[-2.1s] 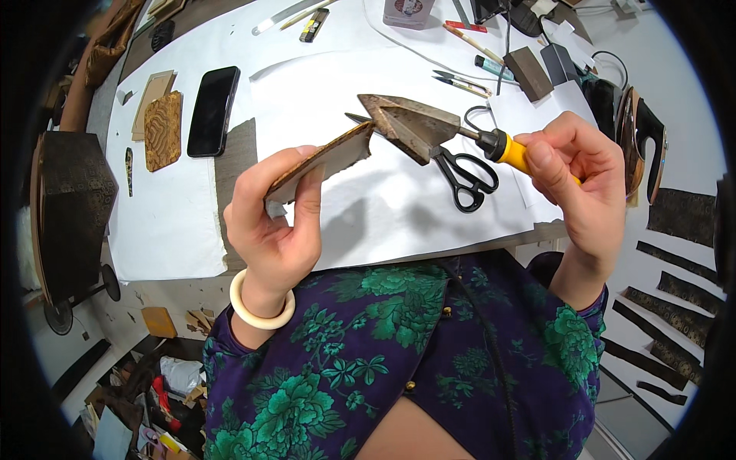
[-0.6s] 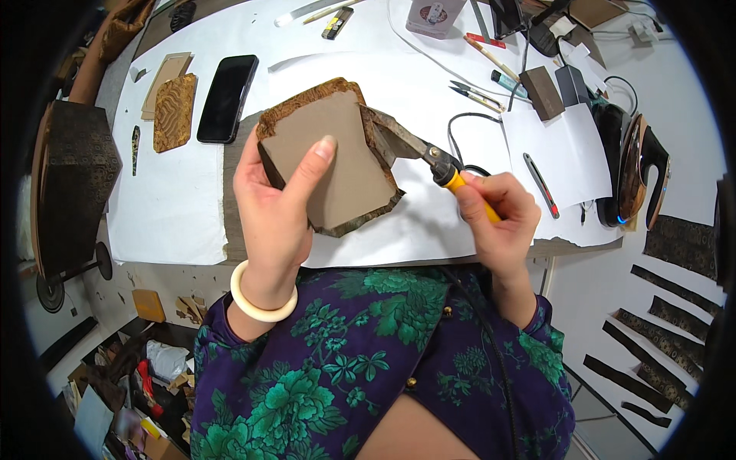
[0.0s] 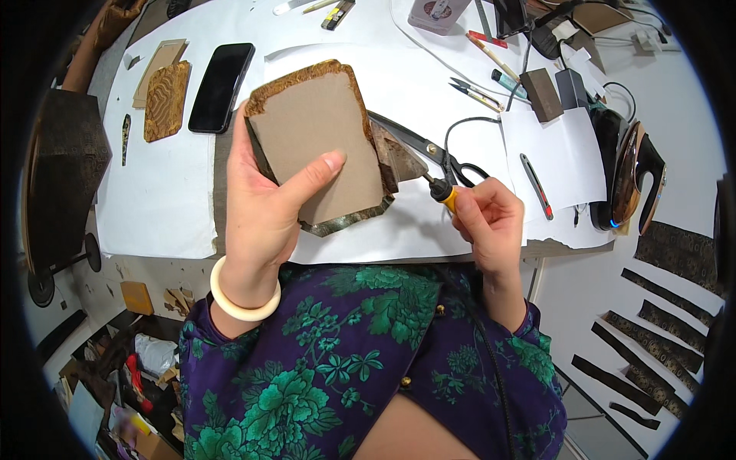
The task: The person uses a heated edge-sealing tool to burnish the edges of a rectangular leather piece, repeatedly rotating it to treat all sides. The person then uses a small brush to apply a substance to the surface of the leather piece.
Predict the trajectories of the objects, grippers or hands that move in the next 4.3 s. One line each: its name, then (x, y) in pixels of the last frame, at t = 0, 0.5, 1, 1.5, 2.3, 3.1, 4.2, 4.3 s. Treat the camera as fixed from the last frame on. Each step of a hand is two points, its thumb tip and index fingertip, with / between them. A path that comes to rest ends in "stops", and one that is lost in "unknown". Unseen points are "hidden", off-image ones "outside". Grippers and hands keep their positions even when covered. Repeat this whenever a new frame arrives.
brown patterned panel with cardboard backing: (319, 145) (321, 142) (325, 154) (333, 164) stops
small heating iron with yellow handle: (432, 184) (435, 181) (406, 189) (411, 204) (405, 175) (385, 190) (374, 210) (373, 210)
left hand: (341, 157)/(298, 94) (333, 149)/(308, 95) (336, 160)/(316, 104) (333, 193)/(326, 177) (326, 205)/(314, 204) (323, 202)/(313, 201) (313, 205)/(307, 201) (311, 204)/(307, 200)
right hand: (456, 198)/(458, 208) (464, 193)/(460, 196) (433, 202)/(440, 196) (432, 214)/(442, 202) (421, 178)/(438, 171) (402, 189)/(418, 185) (398, 217)/(407, 211) (397, 218)/(406, 212)

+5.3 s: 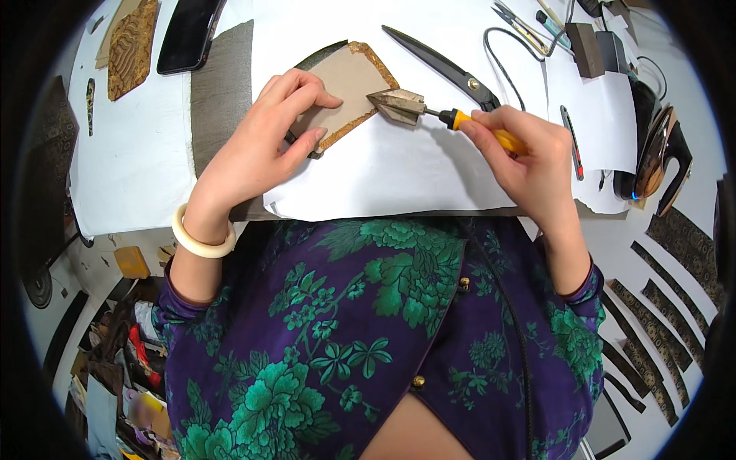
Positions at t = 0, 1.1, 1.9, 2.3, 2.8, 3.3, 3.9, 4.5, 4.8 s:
brown patterned panel with cardboard backing: (339, 94) (337, 90) (327, 94) (333, 98) (324, 71) (365, 78) (349, 79) (372, 97) (369, 102)
small heating iron with yellow handle: (443, 115) (415, 117) (450, 115) (494, 93) (489, 107) (483, 135) (509, 130) (498, 149) (505, 158)
left hand: (315, 135)/(333, 108) (311, 130)/(334, 106) (289, 101)/(286, 68) (315, 108)/(286, 75) (292, 87)/(330, 39) (374, 98)/(378, 43) (356, 101)/(350, 39) (359, 108)/(390, 64) (365, 113)/(378, 60)
right hand: (463, 124)/(482, 131) (434, 126)/(449, 124) (480, 127)/(480, 126) (516, 117)/(496, 114) (513, 126)/(496, 142) (507, 149)/(482, 152) (536, 154)/(515, 136) (493, 183)/(505, 152) (491, 188)/(518, 162)

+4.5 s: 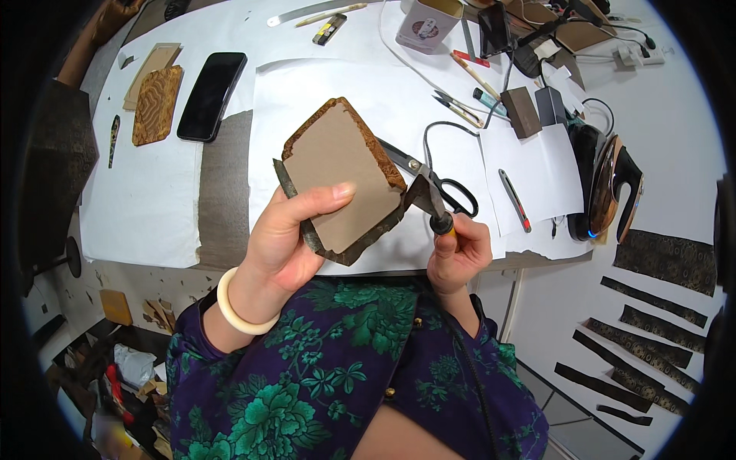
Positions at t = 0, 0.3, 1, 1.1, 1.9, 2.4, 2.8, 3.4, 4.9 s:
brown patterned panel with cardboard backing: (340, 181) (338, 184) (289, 175) (293, 173) (295, 173) stops
small heating iron with yellow handle: (438, 214) (443, 220) (438, 197) (423, 201) (383, 216) (372, 213) (361, 201) (382, 219) (364, 217)
left hand: (330, 188)/(353, 157) (334, 192)/(345, 154) (300, 188)/(270, 143) (286, 185)/(259, 144) (313, 209)/(307, 207) (307, 206)/(306, 202) (307, 219)/(303, 213) (312, 212)/(309, 209) (292, 198)/(291, 185)
right hand: (434, 240)/(446, 216) (432, 244)/(455, 222) (448, 215)/(459, 203) (436, 217)/(448, 205) (399, 231)/(414, 218) (389, 223)/(410, 221) (388, 211)/(402, 202) (394, 233)/(414, 225) (382, 231)/(392, 217)

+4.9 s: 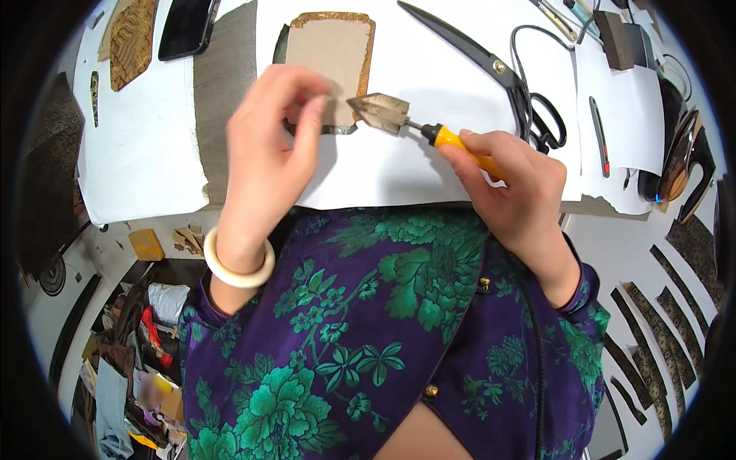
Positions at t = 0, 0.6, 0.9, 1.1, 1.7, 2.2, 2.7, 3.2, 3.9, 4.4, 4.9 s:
brown patterned panel with cardboard backing: (325, 72) (324, 45) (362, 41) (375, 44) (279, 13) (339, 29) (323, 25) (305, 69) (315, 63) stops
small heating iron with yellow handle: (424, 130) (495, 104) (505, 137) (505, 141) (496, 144) (507, 147) (499, 144) (501, 119) (459, 135) (444, 136) (438, 132)
left hand: (318, 103)/(315, 86) (325, 63)/(319, 44) (328, 62)/(357, 13) (353, 66)/(366, 16) (335, 84)/(267, 3) (319, 47)/(345, 5) (354, 66)/(327, 5) (327, 83)/(289, 52) (357, 115)/(347, 109) (350, 112)/(346, 107) (346, 110)/(346, 104)
right hand: (449, 151)/(465, 133) (513, 137)/(508, 127) (516, 168)/(520, 147) (511, 172)/(521, 149) (504, 167)/(528, 158) (540, 161)/(521, 164) (525, 155)/(523, 173) (531, 140)/(528, 145) (483, 152)/(501, 153) (471, 154)/(486, 150) (467, 150)/(487, 152)

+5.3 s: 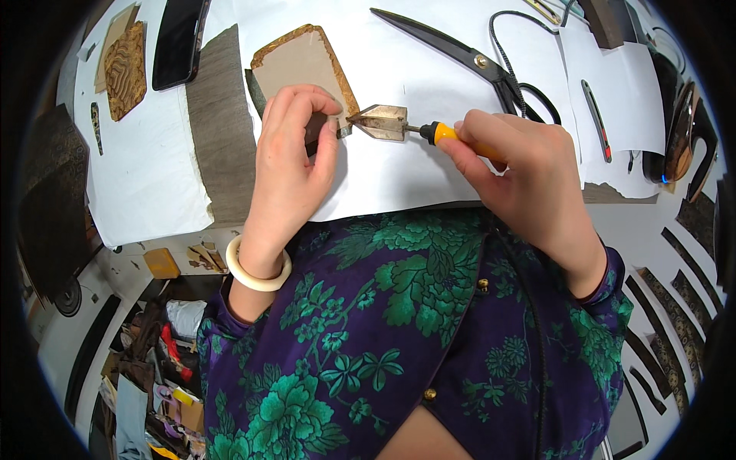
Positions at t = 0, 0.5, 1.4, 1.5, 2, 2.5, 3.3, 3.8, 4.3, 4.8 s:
brown patterned panel with cardboard backing: (301, 82) (301, 82) (301, 81) (301, 81) (302, 83) (305, 86) (344, 81) (302, 105) (315, 84) (326, 33)
small heating iron with yellow handle: (422, 131) (442, 139) (422, 142) (421, 143) (405, 132) (433, 100) (482, 117) (500, 119) (542, 124) (612, 34)
left hand: (330, 126)/(328, 117) (341, 124)/(338, 119) (333, 120)/(342, 106) (329, 117)/(340, 107) (317, 108)/(327, 100) (304, 94)/(259, 39) (309, 102)/(286, 41) (299, 137)/(227, 61) (291, 132)/(254, 92) (362, 171)/(302, 52)
right hand: (455, 144)/(478, 145) (463, 155)/(488, 157) (447, 159)/(465, 162) (449, 159)/(465, 161) (436, 151)/(455, 157) (462, 117)/(473, 124) (518, 120)/(480, 141) (520, 144)/(515, 154) (578, 163)/(541, 116) (462, 79)/(531, 67)

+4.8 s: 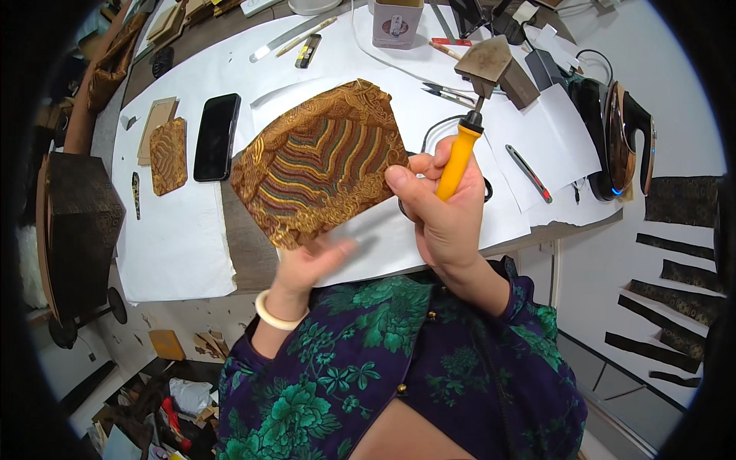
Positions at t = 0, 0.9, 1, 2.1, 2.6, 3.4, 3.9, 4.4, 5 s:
brown patterned panel with cardboard backing: (320, 161) (288, 145) (288, 145) (289, 145) (331, 180) (323, 188) stops
small heating iron with yellow handle: (475, 113) (410, 184) (409, 184) (421, 159) (418, 131) (400, 210) (395, 208) (383, 211) (376, 224)
left hand: (343, 237)/(308, 170) (306, 159)/(277, 115) (306, 158)/(277, 114) (276, 164)/(300, 128) (284, 191)/(299, 158) (340, 230)/(326, 226) (335, 226)/(325, 227) (330, 227)/(324, 227) (324, 227)/(321, 224)
right hand: (387, 178)/(431, 159) (429, 203)/(437, 212) (428, 202)/(436, 212) (425, 199)/(403, 195) (379, 180)/(400, 169) (413, 212)/(431, 203) (410, 208)/(425, 202) (398, 212)/(410, 204) (393, 228)/(403, 218)

